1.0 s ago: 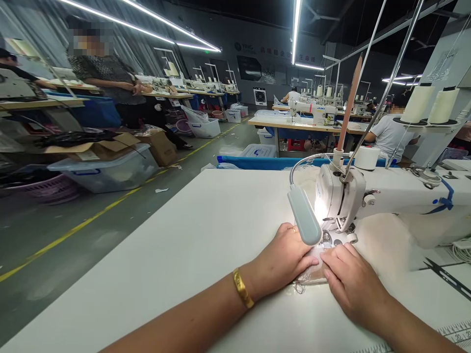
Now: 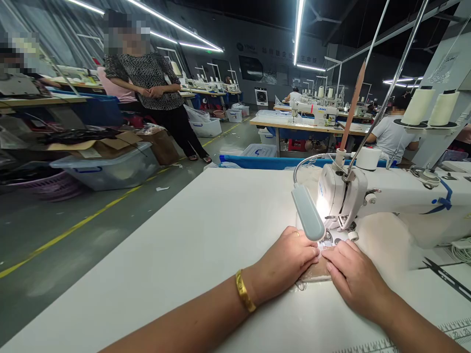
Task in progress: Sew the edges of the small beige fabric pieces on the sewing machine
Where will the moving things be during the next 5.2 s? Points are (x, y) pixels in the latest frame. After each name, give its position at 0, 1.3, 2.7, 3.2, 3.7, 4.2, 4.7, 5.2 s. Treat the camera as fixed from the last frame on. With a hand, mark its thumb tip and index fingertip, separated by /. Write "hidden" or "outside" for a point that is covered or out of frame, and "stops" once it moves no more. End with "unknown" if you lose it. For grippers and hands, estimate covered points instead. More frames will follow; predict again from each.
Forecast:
sheer beige fabric piece: (319, 258) (321, 251) (305, 230) hidden hidden hidden hidden hidden
sheer beige fabric piece: hidden hidden hidden hidden (400, 269) (332, 271) (324, 284) (321, 311)
left hand: (318, 253)/(320, 263) (317, 248)/(311, 258) (308, 237)/(302, 242) (312, 233)/(314, 236) (349, 272)/(350, 276) (314, 266)/(311, 250) (305, 293)/(303, 296) (324, 277)/(301, 299)
right hand: (333, 262)/(319, 258) (334, 257)/(325, 258) (341, 258)/(333, 252) (399, 259)/(396, 256) (405, 258)/(400, 266) (375, 285)/(363, 282) (356, 291)/(343, 281) (340, 295)/(328, 283)

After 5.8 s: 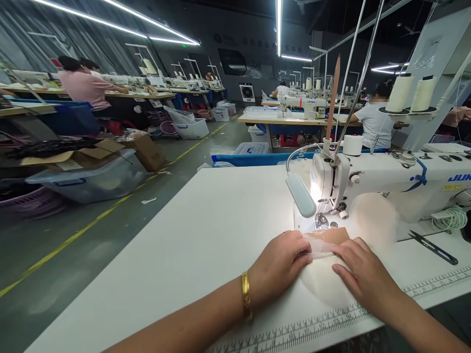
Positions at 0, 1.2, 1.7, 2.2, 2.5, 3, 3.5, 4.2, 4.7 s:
sheer beige fabric piece: (322, 267) (308, 261) (310, 255) (311, 253) (311, 252) (313, 253) (314, 250) stops
left hand: (310, 258)/(307, 263) (318, 243)/(305, 251) (314, 235)/(305, 247) (314, 234)/(307, 247) (313, 233)/(303, 249) (317, 233)/(306, 252) (316, 232)/(306, 247) (315, 231)/(303, 244) (315, 232)/(307, 244)
right hand: (338, 263)/(330, 257) (314, 248)/(318, 248) (318, 242)/(321, 246) (316, 244)/(319, 241) (318, 238)/(321, 243) (317, 240)/(321, 243) (322, 233)/(323, 239) (320, 237)/(322, 238) (323, 232)/(326, 239)

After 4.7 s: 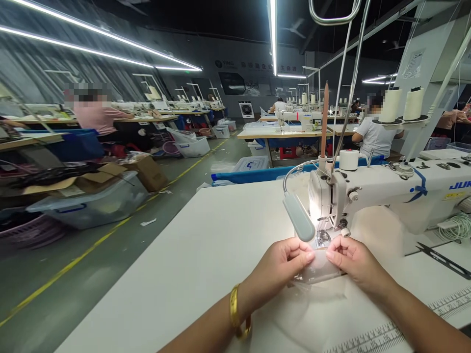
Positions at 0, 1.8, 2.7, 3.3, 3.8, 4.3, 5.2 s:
sheer beige fabric piece: (318, 272) (318, 274) (316, 265) (317, 264) (318, 260) (319, 255) (319, 246)
left hand: (318, 254)/(310, 266) (314, 258)/(310, 267) (319, 256)/(317, 250) (315, 255)/(316, 260) (315, 257)/(318, 267) (315, 253)/(317, 262) (314, 246)/(316, 249)
right hand: (326, 252)/(330, 259) (336, 265)/(327, 276) (332, 262)/(320, 263) (331, 260)/(320, 262) (332, 259)/(319, 258) (333, 256)/(321, 254) (336, 244)/(329, 238)

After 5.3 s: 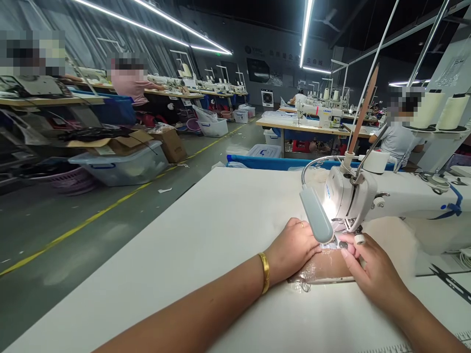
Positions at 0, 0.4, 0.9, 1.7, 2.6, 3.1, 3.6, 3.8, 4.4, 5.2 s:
sheer beige fabric piece: (326, 246) (317, 240) hidden hidden hidden hidden hidden hidden hidden hidden
sheer beige fabric piece: hidden hidden (421, 294) (352, 327) (326, 286) (324, 282) (322, 279) (322, 279) (324, 279) (322, 285)
left hand: (320, 246)/(321, 249) (319, 243)/(315, 239) (348, 303)/(353, 322) (333, 325)/(344, 326) (310, 270)/(307, 283) outside (319, 275)/(313, 277) (325, 267)/(314, 274) (325, 260)/(315, 274) (325, 277)/(322, 278)
right hand: (345, 249)/(339, 245) (374, 262)/(363, 264) (429, 287)/(424, 294) outside (348, 328)/(337, 328) unknown

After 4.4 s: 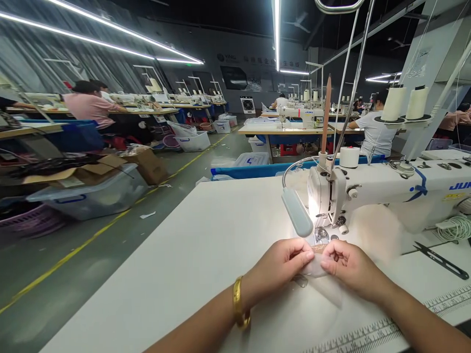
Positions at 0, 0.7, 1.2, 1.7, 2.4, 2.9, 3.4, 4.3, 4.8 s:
sheer beige fabric piece: (317, 273) (318, 279) (317, 272) (319, 270) (319, 269) (313, 277) (314, 276) (316, 264) (314, 262)
left hand: (315, 254)/(308, 269) (318, 270)/(316, 272) (316, 261)/(312, 270) (318, 257)/(311, 268) (316, 256)/(308, 267) (309, 263)/(301, 278) (317, 265)/(306, 261) (309, 244)/(309, 256) (319, 250)/(316, 246)
right hand: (321, 264)/(326, 267) (325, 265)/(327, 278) (320, 262)/(326, 268) (323, 261)/(328, 265) (326, 255)/(330, 265) (324, 275)/(329, 288) (317, 282)/(334, 292) (334, 264)/(321, 269) (330, 261)/(321, 268)

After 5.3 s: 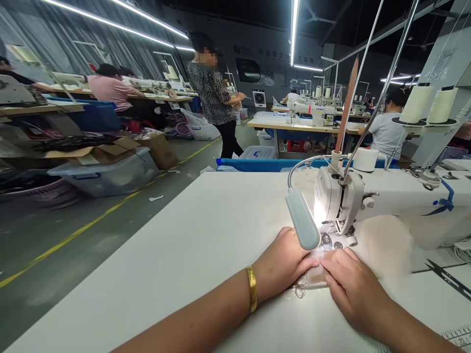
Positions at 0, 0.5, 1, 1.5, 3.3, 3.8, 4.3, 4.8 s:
sheer beige fabric piece: (315, 271) (316, 269) (317, 264) (320, 255) (306, 232) (306, 233) hidden hidden
left hand: (319, 259)/(317, 256) (316, 260)/(318, 270) (316, 262)/(316, 272) (317, 255)/(314, 261) (309, 249)/(298, 246) (310, 254)/(300, 247) (301, 226)/(305, 223) (324, 259)/(326, 263)
right hand: (332, 273)/(319, 275) (331, 271)/(318, 269) (333, 271)/(318, 267) (334, 266)/(320, 265) unknown

